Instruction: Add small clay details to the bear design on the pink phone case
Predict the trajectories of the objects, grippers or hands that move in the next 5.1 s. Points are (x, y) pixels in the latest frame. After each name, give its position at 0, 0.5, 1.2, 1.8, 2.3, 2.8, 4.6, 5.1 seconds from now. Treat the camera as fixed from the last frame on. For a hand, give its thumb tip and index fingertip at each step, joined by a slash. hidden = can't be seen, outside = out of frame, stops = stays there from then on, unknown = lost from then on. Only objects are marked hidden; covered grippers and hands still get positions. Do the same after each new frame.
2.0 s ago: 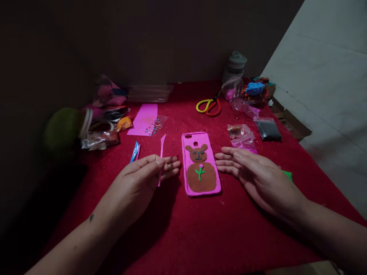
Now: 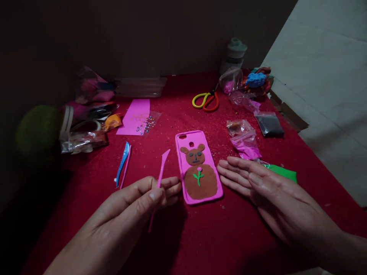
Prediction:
pink plastic sculpting tool: (158, 189) (157, 188) (158, 181) (158, 176) (157, 173) (160, 169) (154, 162) (155, 164)
left hand: (155, 193)/(161, 182) (157, 188)/(167, 182) (164, 180)/(171, 177) (164, 176)/(174, 175) (164, 171)/(169, 174) (167, 168)/(175, 169) (164, 168)/(161, 178) (164, 169)/(157, 160)
right hand: (248, 173)/(230, 162) (248, 173)/(230, 162) (242, 164)/(227, 153) (238, 156)/(224, 149) (236, 158)/(220, 148) (230, 164)/(218, 147) (288, 233)/(261, 224) (264, 185)/(265, 164)

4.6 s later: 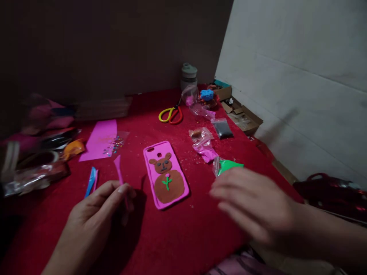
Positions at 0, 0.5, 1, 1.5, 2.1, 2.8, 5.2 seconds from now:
pink plastic sculpting tool: (122, 183) (126, 183) (126, 185) (128, 187) (132, 188) stops
bag of green clay: (229, 168) (228, 174) (228, 178) (232, 174) (229, 175) (201, 203) (208, 232)
left hand: (134, 186)/(133, 197) (133, 187)/(127, 180) (133, 188)/(131, 181) (134, 191)/(134, 190) (135, 192)/(136, 189) (184, 207)/(183, 219) (189, 220)/(187, 239)
right hand: (224, 212)/(211, 212) (222, 179)/(221, 162) (223, 185)/(215, 169) (230, 182)/(221, 163) (226, 181)/(220, 164) (194, 214)/(188, 191) (196, 219)/(200, 223)

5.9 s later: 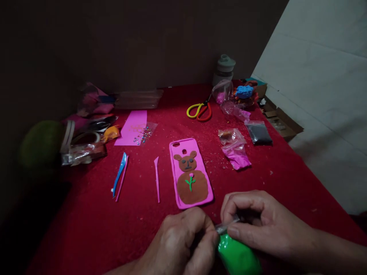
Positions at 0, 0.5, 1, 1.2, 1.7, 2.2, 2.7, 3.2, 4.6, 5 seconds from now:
left hand: (211, 231)/(210, 252) (215, 230)/(214, 248) (217, 233)/(214, 253) (214, 230)/(213, 248) (209, 230)/(212, 248) (214, 236)/(214, 253) (214, 235)/(213, 250) (213, 235)/(212, 251) (218, 227)/(219, 249) (218, 223)/(218, 246)
right hand: (223, 231)/(229, 235) (224, 228)/(234, 237) (222, 235)/(229, 245) (222, 227)/(231, 237) (223, 234)/(226, 239) (222, 238)/(228, 250) (222, 228)/(229, 235) (219, 233)/(225, 238) (220, 223)/(229, 228) (222, 214)/(233, 224)

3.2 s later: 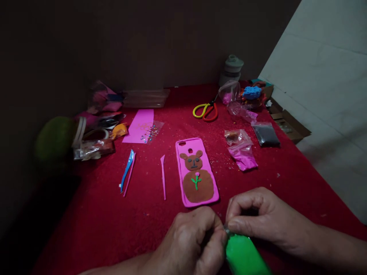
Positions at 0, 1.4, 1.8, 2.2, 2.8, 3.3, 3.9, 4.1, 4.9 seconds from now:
left hand: (219, 233)/(219, 249) (225, 226)/(225, 248) (225, 221)/(224, 244) (225, 227)/(222, 247) (220, 228)/(221, 244) (218, 234)/(222, 243) (223, 231)/(222, 247) stops
right hand: (226, 231)/(232, 237) (227, 221)/(236, 227) (229, 213)/(240, 223) (228, 231)/(234, 236) (234, 229)/(242, 238) (233, 229)/(240, 238) (230, 232)/(236, 242) stops

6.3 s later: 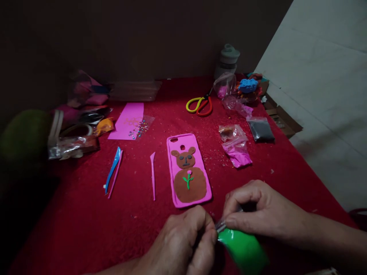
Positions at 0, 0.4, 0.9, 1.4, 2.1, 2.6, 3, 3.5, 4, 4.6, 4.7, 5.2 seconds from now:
bag of green clay: (241, 245) (239, 243) (265, 185) (260, 182) stops
clear bag of brown clay: (231, 133) (231, 133) (231, 133) (223, 131) (217, 185) (226, 210) (227, 233) (229, 241) (226, 240) (218, 240) (218, 239) (225, 234)
right hand: (221, 223)/(225, 231) (224, 235)/(227, 239) (257, 157)/(254, 166) (224, 131)/(212, 125) (227, 184)/(229, 181) (233, 207)/(232, 196) outside (235, 269)/outside (248, 268)/outside (229, 244)/(219, 242) (231, 240)/(221, 243) (223, 237)/(217, 232)

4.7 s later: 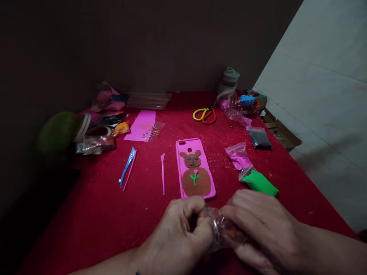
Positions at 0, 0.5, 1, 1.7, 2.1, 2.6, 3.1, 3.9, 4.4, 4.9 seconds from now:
clear bag of brown clay: (222, 228) (229, 223) (224, 212) (223, 203) (221, 205) (222, 209) (222, 211) (224, 214) (226, 217) (226, 219)
left hand: (221, 223)/(206, 233) (225, 217)/(216, 228) (220, 206)/(208, 211) (209, 210)/(215, 214) (214, 211)/(230, 215) (223, 220)/(225, 226) (218, 222)/(234, 218) (223, 226)/(234, 228) (221, 223)/(236, 226) (223, 226)/(235, 227)
right hand: (234, 224)/(225, 227) (227, 226)/(222, 221) (230, 216)/(220, 200) (231, 208)/(223, 194) (229, 212)/(222, 199) (231, 216)/(223, 202) (229, 216)/(224, 204) (227, 219)/(221, 208) (231, 223)/(222, 209) (228, 231)/(219, 212)

